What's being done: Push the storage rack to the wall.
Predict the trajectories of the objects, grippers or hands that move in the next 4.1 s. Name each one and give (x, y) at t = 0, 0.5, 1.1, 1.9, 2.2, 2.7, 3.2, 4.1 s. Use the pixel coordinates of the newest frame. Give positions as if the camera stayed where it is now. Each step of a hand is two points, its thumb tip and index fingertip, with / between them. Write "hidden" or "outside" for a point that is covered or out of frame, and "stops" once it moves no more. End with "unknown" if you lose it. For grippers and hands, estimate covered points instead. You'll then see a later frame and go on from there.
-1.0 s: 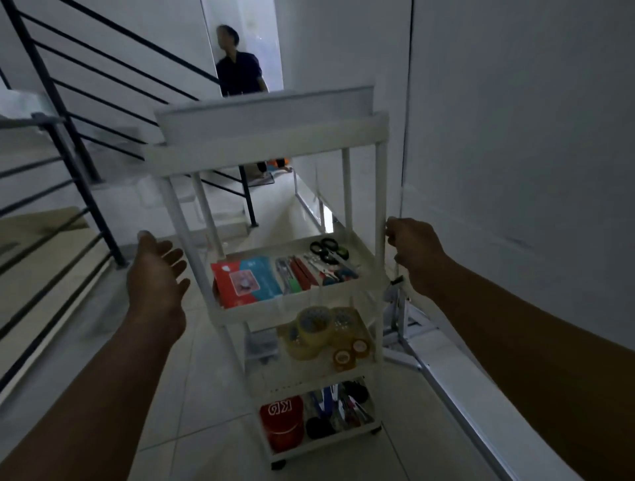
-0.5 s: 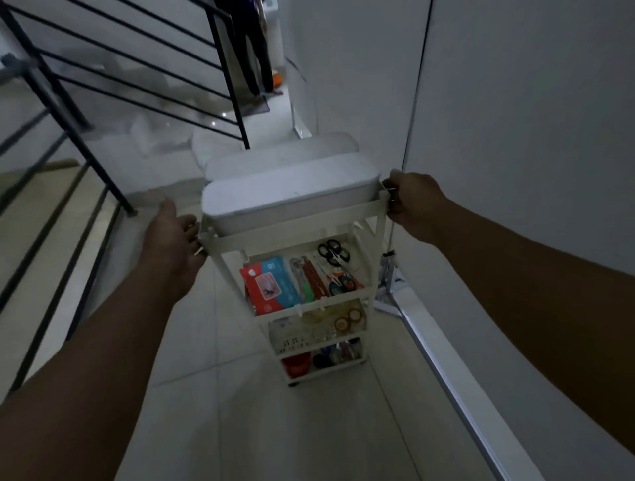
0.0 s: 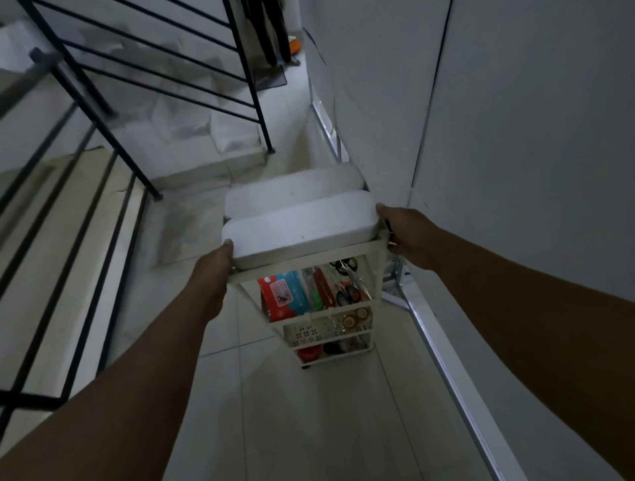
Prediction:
white tiered storage rack: (310, 273) (310, 268) (321, 273) (376, 293) (397, 310) (399, 339) (395, 357) (397, 378)
left hand: (231, 239)/(227, 248) (233, 242)/(226, 250) (246, 233)/(238, 239) (316, 214)/(305, 217) (344, 217)/(334, 218) (359, 231)/(351, 233) (385, 250)/(384, 254) (396, 266)/(394, 270)
right hand: (374, 203)/(374, 216) (373, 207)/(376, 228) (397, 230)/(396, 255) (458, 296)/(445, 311) (490, 328)/(484, 341) (510, 389)/(500, 397) (509, 465)/(490, 459) outside

